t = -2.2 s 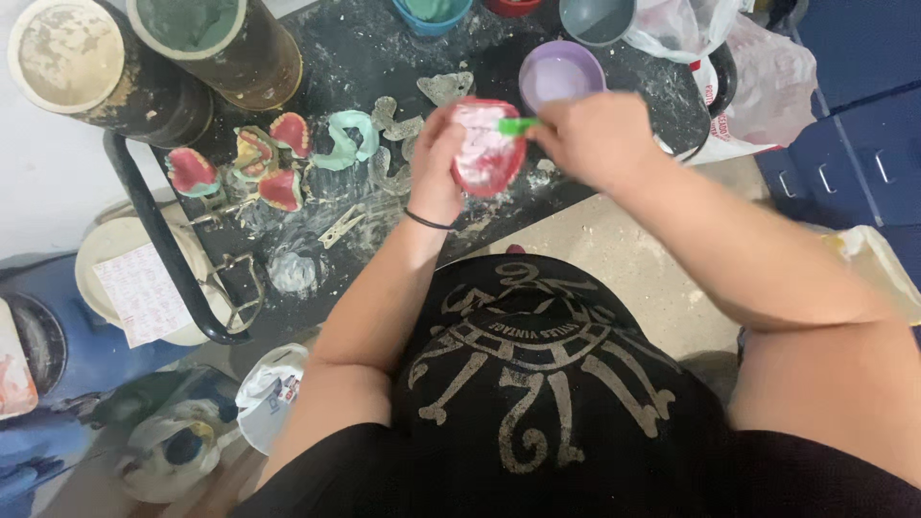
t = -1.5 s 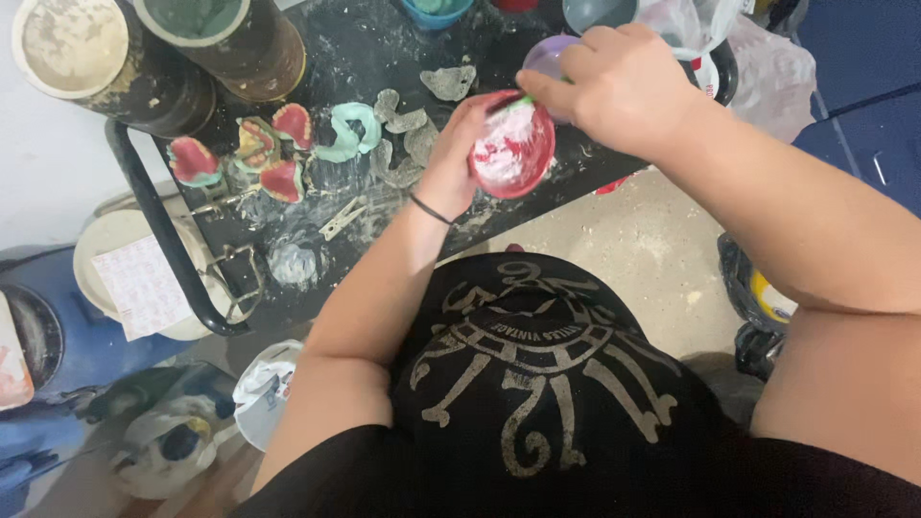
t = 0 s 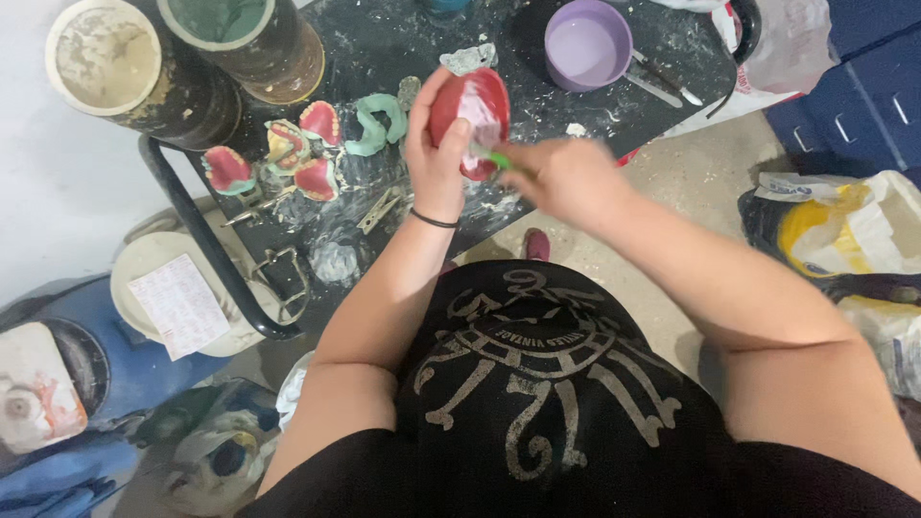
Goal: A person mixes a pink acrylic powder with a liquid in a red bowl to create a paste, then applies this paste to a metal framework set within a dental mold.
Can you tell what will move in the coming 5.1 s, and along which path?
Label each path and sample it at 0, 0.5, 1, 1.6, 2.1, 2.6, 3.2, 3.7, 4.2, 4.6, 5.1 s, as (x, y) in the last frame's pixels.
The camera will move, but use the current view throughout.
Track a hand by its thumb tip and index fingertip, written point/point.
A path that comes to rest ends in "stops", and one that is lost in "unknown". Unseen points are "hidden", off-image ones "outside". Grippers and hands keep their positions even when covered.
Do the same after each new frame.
red mixing bowl: (472, 121) (491, 144) (560, 91) (566, 81) (574, 88) (572, 83) (596, 99) (583, 79) (576, 74) (583, 78) (588, 95)
green spatula: (498, 158) (522, 95) (595, 41) (602, 76) (599, 77) (604, 76) (619, 56) (578, 149) (579, 159) (580, 123) (619, 45)
left hand: (464, 122)/(451, 75) (486, 114)/(486, 95) (545, 81)/(521, 64) (535, 77)/(517, 54) (558, 59)/(556, 33) (568, 76)/(561, 35) (590, 66)/(572, 53) (569, 118)/(547, 46) (569, 78)/(541, 25) (577, 79)/(559, 22) (589, 81)/(581, 34)
right hand: (495, 174)/(484, 149) (550, 88)/(535, 73) (646, 48)/(615, 10) (628, 87)/(607, 54) (618, 92)/(601, 63) (614, 91)/(598, 71) (640, 37)/(627, 25) (587, 159)/(561, 167) (576, 181)/(561, 135) (586, 146)/(571, 107) (677, 31)/(639, 10)

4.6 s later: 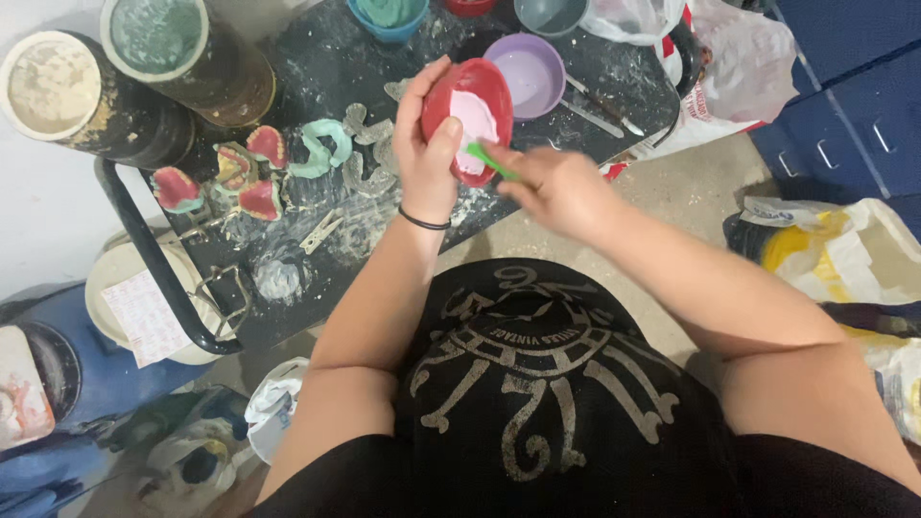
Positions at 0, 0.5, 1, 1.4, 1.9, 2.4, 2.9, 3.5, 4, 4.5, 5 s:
red mixing bowl: (469, 119) (486, 134) (493, 122) (465, 121) (456, 128) (455, 128) (505, 146) (520, 137) (520, 116) (513, 117) (509, 121)
green spatula: (486, 158) (519, 86) (536, 67) (487, 179) (540, 146) (547, 169) (541, 114) (544, 119) (501, 133) (505, 114) (509, 117)
left hand: (457, 121)/(447, 66) (479, 121)/(477, 76) (476, 112)/(463, 84) (445, 135)/(427, 92) (406, 99)/(431, 90) (421, 107)/(429, 83) (498, 141)/(498, 94) (495, 150)/(488, 80) (477, 106)/(496, 66) (481, 98)/(492, 64) (490, 105)/(492, 64)
right hand: (492, 180)/(478, 142) (575, 73)/(529, 55) (572, 71)/(545, 37) (493, 190)/(472, 197) (579, 155)/(555, 140) (558, 172)/(588, 198) (564, 125)/(549, 92) (578, 131)/(570, 106) (543, 167)/(524, 139) (546, 150)/(533, 123) (551, 146)/(533, 121)

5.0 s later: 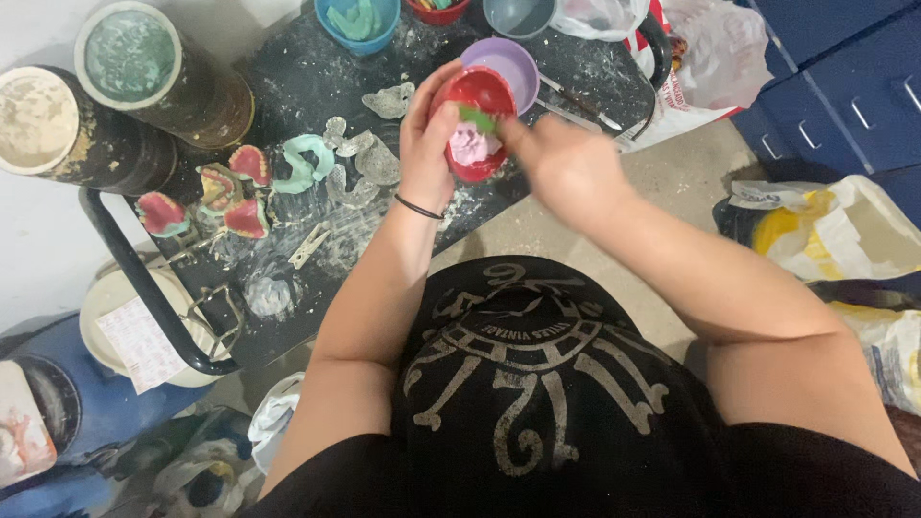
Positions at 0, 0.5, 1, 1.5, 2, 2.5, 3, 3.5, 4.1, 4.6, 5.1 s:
red mixing bowl: (475, 124) (474, 128) (410, 143) (438, 191) (452, 185) stops
green spatula: (481, 119) (496, 121) (470, 191) (518, 181) (519, 184) (513, 186) (533, 127) (542, 132) (533, 143) (534, 142) (543, 135)
perforated metal impression tray: (347, 141) (347, 141) (347, 141) (347, 141) (347, 141) (334, 126) (458, 148) (481, 162) (504, 175) (508, 184) (517, 180)
left hand: (459, 109)/(460, 69) (472, 110)/(469, 73) (405, 140)/(416, 81) (421, 171)/(426, 151) (338, 193)/(339, 190) (317, 153)/(313, 158) (458, 169)/(452, 163) (469, 179)/(475, 187) (509, 194)/(493, 201) (492, 187)/(491, 203) (506, 204)/(506, 196)
right hand: (524, 145)/(504, 122) (562, 133)/(518, 109) (474, 205)/(465, 200) (526, 188)/(512, 194) (525, 192)/(510, 198) (518, 196)/(506, 204) (501, 146)/(506, 153) (502, 146)/(518, 139) (508, 150)/(523, 163) (510, 160)/(523, 165) (515, 146)/(534, 158)

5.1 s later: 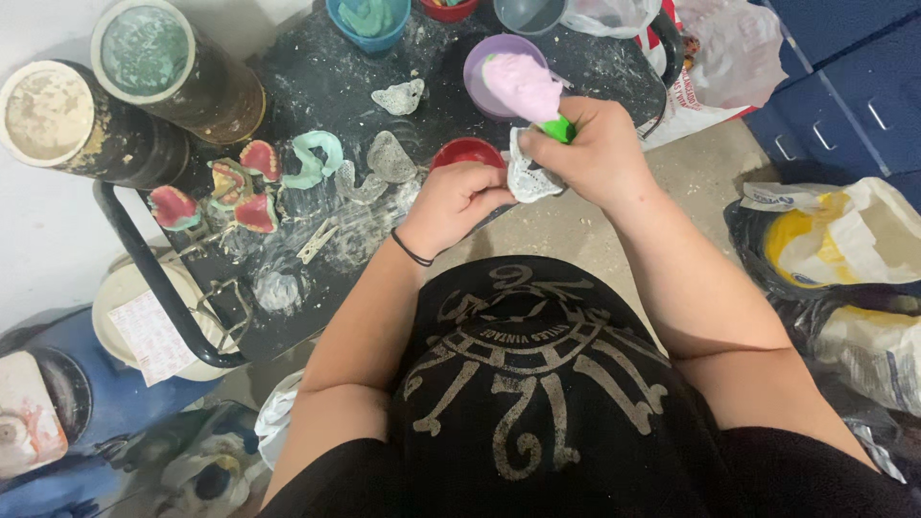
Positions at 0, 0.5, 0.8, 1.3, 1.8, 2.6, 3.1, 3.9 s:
green spatula: (555, 127) (544, 89) (526, 116) (525, 100) (537, 107) (505, 102) (485, 128) (536, 120)
perforated metal impression tray: (528, 173) (484, 133) (478, 127) (472, 117) (481, 116) (491, 138) (497, 174) (471, 169)
left hand: (516, 198)/(516, 189) (481, 160)/(486, 150) (479, 156)/(479, 155) (472, 142)/(475, 146) (480, 144)/(481, 146) (473, 154)/(486, 155) (472, 167)/(484, 154) (458, 181)/(470, 147)
right hand: (526, 138)/(546, 151) (569, 109)/(564, 64) (546, 141)/(544, 96) (561, 111)/(543, 73) (542, 137)/(539, 88) (556, 96)/(527, 66) (543, 111)/(498, 91) (569, 127)/(550, 101)

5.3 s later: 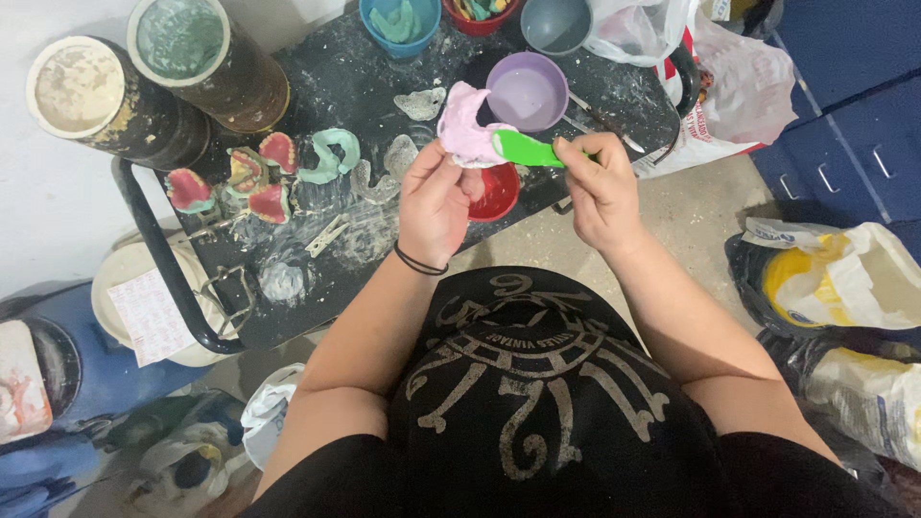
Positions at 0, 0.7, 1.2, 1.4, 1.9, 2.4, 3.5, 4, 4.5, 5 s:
green spatula: (544, 152) (542, 162) (551, 137) (544, 145) (589, 113) (559, 145) (495, 184) stops
perforated metal impression tray: (469, 132) (446, 120) (507, 179) (489, 172) (515, 167) (507, 138) (487, 135) (503, 133) (574, 102) (611, 124)
left hand: (457, 155)/(464, 151) (429, 143)/(444, 140) (486, 190)/(500, 176) (468, 185)/(481, 166) (497, 183)/(507, 174) (492, 163)/(499, 159) (472, 164)/(481, 165) (486, 160)/(488, 164) (490, 140)/(483, 133) (355, 8)/(362, 13)
right hand: (576, 169)/(556, 145) (578, 170)/(551, 153) (564, 170)/(563, 129) (562, 177)/(556, 143) (587, 164)/(594, 109) (555, 189)/(572, 143) (492, 170)/(491, 148) (498, 162)/(503, 152) (555, 127)/(563, 122) (603, 149)/(617, 152)

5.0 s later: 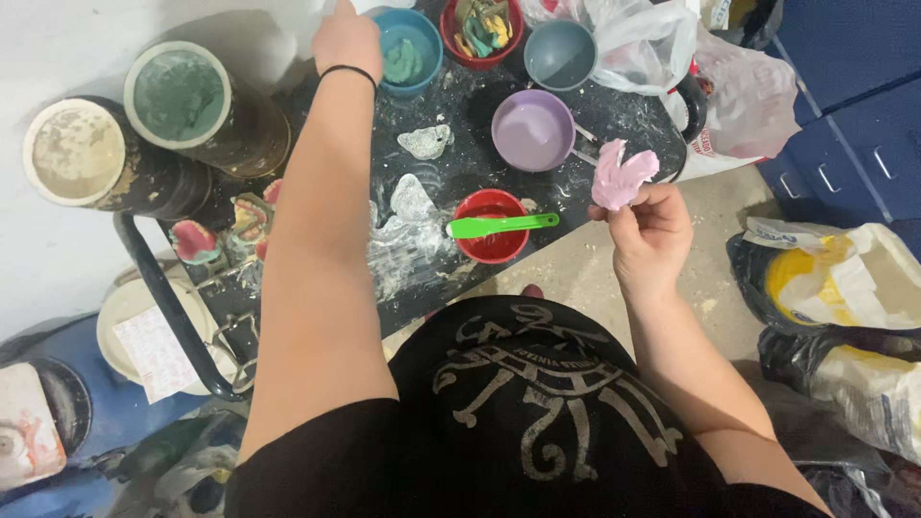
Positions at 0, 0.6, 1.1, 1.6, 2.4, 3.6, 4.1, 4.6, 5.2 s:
perforated metal impression tray: (622, 176) (605, 174) (582, 171) (499, 149) (492, 195) (507, 207) (512, 204) (527, 237) (517, 249)
green dental cast: (401, 60) (402, 50) (393, 32) (453, 166) (496, 194) hidden hidden (531, 261) (519, 282)
left hand: (351, 44)/(358, 48) (374, 31)/(375, 30) (378, 17)/(380, 17) (436, 129)/(448, 126) (451, 181)/(483, 159) (475, 176)/(503, 166) (479, 193)/(502, 153) (538, 272)/(528, 203) (535, 287)/(516, 237)
right hand: (615, 200)/(629, 203) (601, 201)/(612, 203) (597, 195)/(600, 194) (528, 171)/(527, 177) (523, 210)/(519, 215) (525, 233)/(523, 231) (543, 216)/(534, 218) (552, 221)/(544, 217) (527, 310)/(541, 222)

